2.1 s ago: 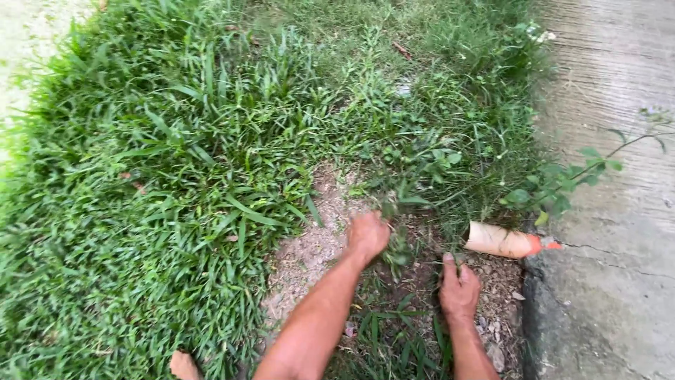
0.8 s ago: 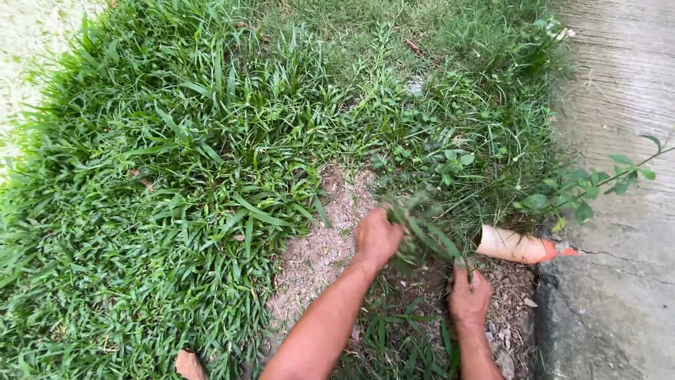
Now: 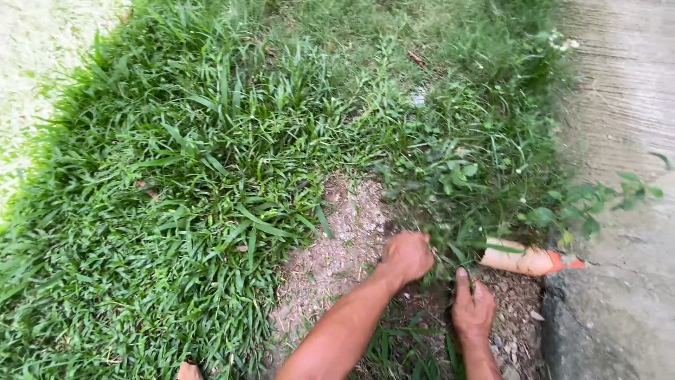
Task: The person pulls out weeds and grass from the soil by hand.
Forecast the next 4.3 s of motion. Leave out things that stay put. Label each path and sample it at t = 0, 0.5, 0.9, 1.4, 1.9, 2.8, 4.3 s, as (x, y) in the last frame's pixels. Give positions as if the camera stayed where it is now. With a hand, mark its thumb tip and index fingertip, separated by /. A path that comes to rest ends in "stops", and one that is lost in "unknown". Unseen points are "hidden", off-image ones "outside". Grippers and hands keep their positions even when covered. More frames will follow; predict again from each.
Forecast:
bunch of long-bladed grass and weeds: (441, 243) (409, 204) (439, 246) (437, 208) (420, 229) (402, 194) (402, 223)
left hand: (423, 254)/(425, 248) (403, 217)/(387, 197) (418, 259)/(421, 255) (426, 217)/(422, 195) (411, 234)/(414, 230) (400, 207)/(383, 193) (397, 219)/(391, 213)
right hand: (463, 272)/(462, 286) (464, 270)/(463, 281) (459, 268)/(453, 284) (460, 269)/(456, 289) (458, 265)/(454, 286) (457, 267)/(455, 280) (477, 268)/(463, 289)

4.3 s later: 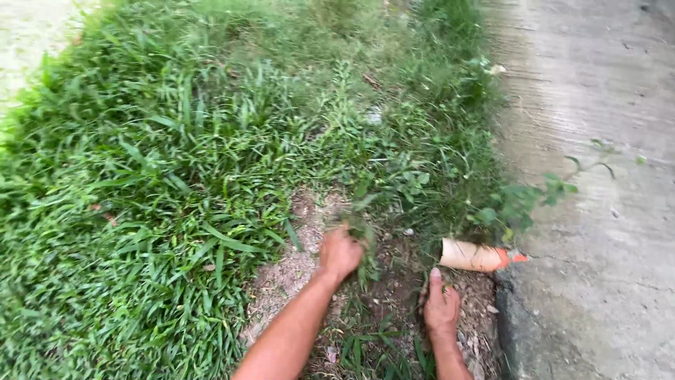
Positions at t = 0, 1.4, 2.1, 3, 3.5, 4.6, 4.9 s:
bunch of long-bladed grass and weeds: (364, 234) (407, 218) (375, 196) (395, 199) (408, 248) (422, 277) (407, 240)
left hand: (359, 231)/(353, 225) (404, 235)/(406, 228) (370, 221)/(369, 202) (379, 221)/(375, 193) (392, 270)/(388, 269) (401, 286)/(401, 289) (403, 254)/(413, 243)
right hand: (436, 271)/(425, 292) (429, 272)/(423, 297) (428, 269)/(426, 295) (427, 269)/(428, 294) (424, 270)/(425, 295) (453, 266)/(438, 274) (468, 231)/(475, 227)

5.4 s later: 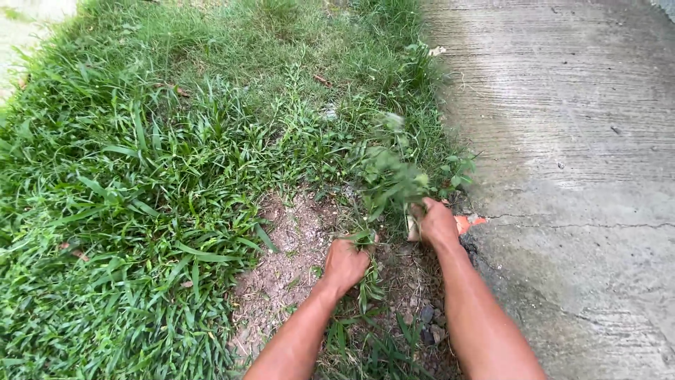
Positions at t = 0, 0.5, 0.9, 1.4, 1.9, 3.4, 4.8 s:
bunch of long-bladed grass and weeds: (367, 241) (362, 230) (367, 226) (379, 218) (389, 215) (381, 197) (332, 180)
tall flowering weed: (395, 169) (453, 173) (348, 186) hidden hidden hidden hidden
bunch of broad-leaved weeds: (456, 172) (456, 172) (456, 172) (451, 165) (456, 174) (445, 178) (421, 176)
left hand: (375, 241)/(375, 235) (373, 237)/(371, 234) (384, 224)/(372, 235) (401, 217)/(395, 226) (403, 231)/(400, 220) (406, 206)/(398, 211) (344, 185)/(337, 187)
right hand: (412, 208)/(417, 206) (424, 208)/(417, 234) (380, 256)/(378, 245) (427, 205)/(441, 189) (441, 197)/(453, 195) (430, 205)/(436, 201) (409, 195)/(423, 193)

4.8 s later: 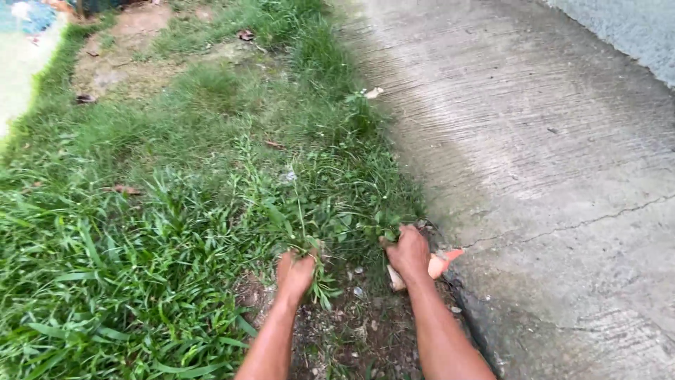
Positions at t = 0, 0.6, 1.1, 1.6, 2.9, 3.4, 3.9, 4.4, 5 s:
bunch of long-bladed grass and weeds: (302, 243) (317, 244) (347, 243) (365, 235) (354, 244) (346, 241) (319, 246) (331, 248) (377, 263)
bunch of broad-leaved weeds: (388, 224) (388, 213) (447, 200) (405, 207) (400, 201) (399, 218) (418, 241) (407, 220) (433, 237)
left hand: (315, 247)/(309, 247) (332, 245)/(327, 252) (363, 244)/(360, 263) (385, 244)/(382, 249) (373, 260)/(374, 255) (364, 254)/(363, 253) (336, 250)/(312, 246) (352, 265)/(347, 256) (373, 282)/(367, 281)
right hand: (383, 238)/(397, 231) (381, 223)/(390, 232) (426, 209)/(441, 206) (415, 222)/(410, 208) (410, 212)/(406, 198) (397, 226)/(407, 221) (421, 252)/(417, 247) (398, 235)/(406, 226) (406, 238)/(417, 231)

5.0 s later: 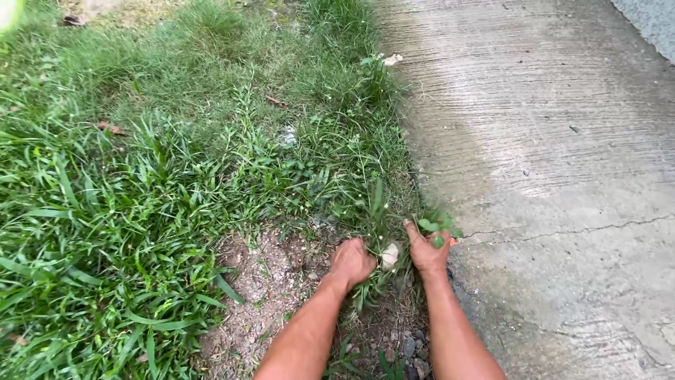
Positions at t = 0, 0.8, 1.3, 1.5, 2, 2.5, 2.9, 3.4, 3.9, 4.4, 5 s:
bunch of long-bladed grass and weeds: (374, 243) (385, 233) (355, 221) (307, 203) (378, 206) (353, 218) (336, 212) (363, 218) (295, 228) (344, 200) (358, 216)
bunch of broad-leaved weeds: (437, 226) (434, 228) (436, 229) (437, 229) (431, 231) (433, 231) (439, 230) (437, 230) (432, 233) (394, 243) (396, 244)
left hand: (367, 260)/(361, 259) (373, 247)/(372, 238) (352, 234)/(357, 224) (329, 209)/(317, 201) (375, 226)/(375, 212) (351, 240)/(349, 238) (349, 235)/(335, 228) (353, 230)/(354, 234) (315, 229)/(305, 231) (354, 213)/(344, 206) (355, 239)/(351, 241)
right hand: (409, 223)/(421, 218) (417, 231)/(432, 229) (414, 230)/(422, 233) (414, 229)/(426, 231) (410, 228)/(421, 226) (412, 230)/(422, 226) (420, 231)/(427, 229) (416, 233)/(428, 227) (412, 233)/(423, 229) (382, 229)/(393, 230) (387, 230)/(397, 232)

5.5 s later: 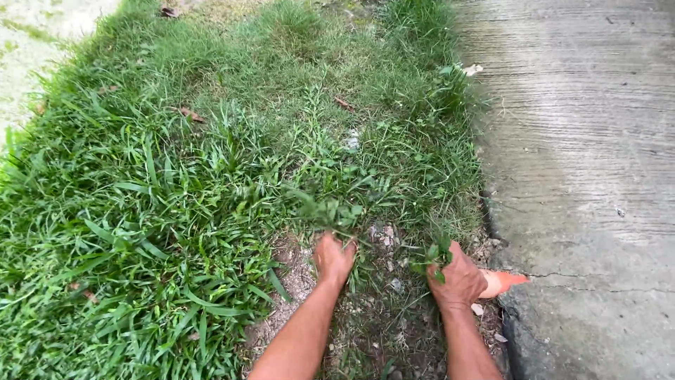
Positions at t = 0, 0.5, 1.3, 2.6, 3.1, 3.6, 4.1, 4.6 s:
bunch of long-bladed grass and weeds: (335, 220) (359, 214) (286, 244) (357, 245) (345, 226) (317, 205) (331, 180) (336, 220)
bunch of broad-leaved weeds: (437, 255) (412, 251) (357, 210) (382, 280) (383, 262) (371, 251) (368, 243) (369, 249)
left hand: (349, 246)/(341, 243) (359, 234)/(351, 235) (298, 254)/(290, 264) (340, 271)/(347, 250) (341, 246)/(333, 231) (328, 226)/(315, 222) (330, 202)/(328, 196) (336, 236)/(329, 238)
right hand: (432, 246)/(444, 250) (408, 251)/(425, 234) (350, 218)/(362, 216) (380, 265)/(380, 269) (377, 258)/(382, 275) (359, 256)/(372, 267) (355, 248)/(363, 262) (356, 252)/(364, 266)

